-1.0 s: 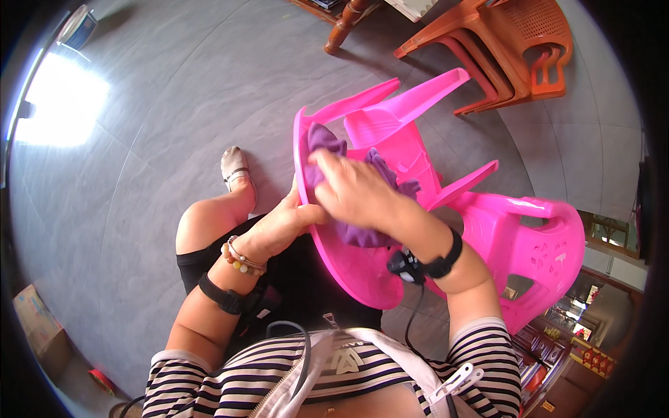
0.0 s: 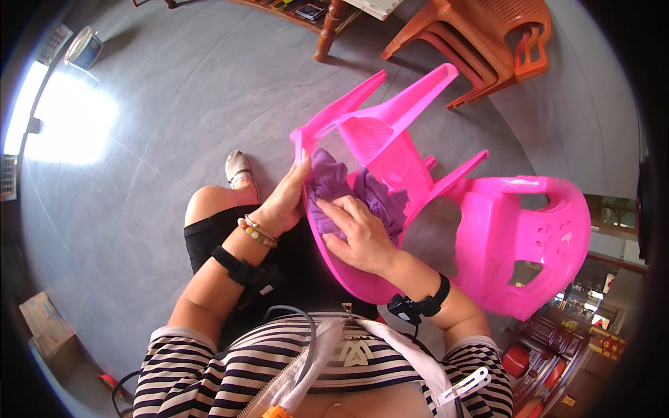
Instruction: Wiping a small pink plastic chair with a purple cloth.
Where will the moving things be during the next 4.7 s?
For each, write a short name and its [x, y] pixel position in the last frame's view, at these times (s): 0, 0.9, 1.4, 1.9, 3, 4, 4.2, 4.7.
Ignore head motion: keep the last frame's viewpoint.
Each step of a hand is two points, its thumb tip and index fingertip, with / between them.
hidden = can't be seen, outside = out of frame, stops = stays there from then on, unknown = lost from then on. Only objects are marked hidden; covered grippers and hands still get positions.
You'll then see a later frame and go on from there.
small pink plastic chair: [395, 176] [339, 210] [354, 146] [351, 210] [344, 182] [353, 163] [369, 168] [379, 166]
purple cloth: [358, 193] [332, 182] [339, 194] [339, 188] [329, 146] [351, 143] [365, 141] [405, 127]
left hand: [307, 152]/[329, 157] [305, 196]/[304, 169] [311, 202]/[300, 175] [317, 219]/[296, 186] [326, 216]/[293, 189] [330, 218]/[297, 187] [331, 219]/[304, 184] [327, 219]/[307, 183]
right hand: [331, 230]/[324, 199] [287, 153]/[290, 154] [320, 185]/[311, 173] [307, 170]/[298, 171] [321, 149]/[324, 142] [350, 129]/[349, 129] [377, 138]/[371, 136] [416, 108]/[418, 107]

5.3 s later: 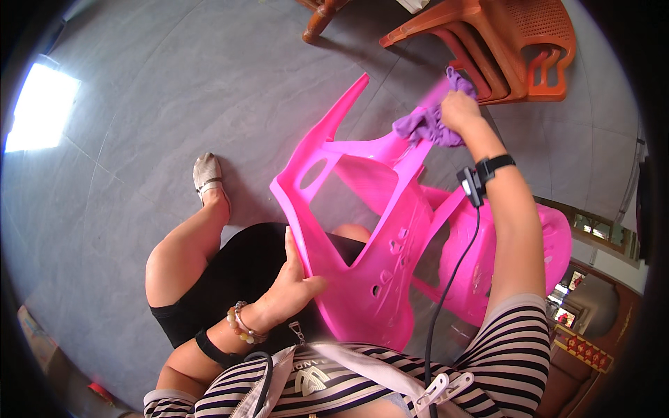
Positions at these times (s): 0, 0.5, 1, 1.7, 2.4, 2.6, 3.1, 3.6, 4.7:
small pink plastic chair: [392, 207] [389, 222] [390, 209] [388, 221] [389, 206] [390, 210] [391, 226] [412, 237] [387, 223]
purple cloth: [434, 118] [395, 172] [438, 116] [394, 163] [433, 120] [437, 115] [398, 162] [370, 240] [376, 261]
left hand: [325, 279]/[295, 222] [323, 279]/[298, 222] [322, 280]/[298, 220] [322, 274]/[298, 218] [321, 273]/[292, 216] [323, 276]/[299, 218] [324, 268]/[302, 214] [316, 256]/[320, 219] [342, 326]/[374, 311]
right hand: [447, 107]/[447, 103] [404, 163]/[405, 159] [462, 93]/[463, 92] [406, 161]/[402, 160] [456, 102]/[456, 98] [461, 96]/[463, 95] [408, 164]/[405, 163] [408, 250]/[393, 234] [395, 258]/[382, 248]

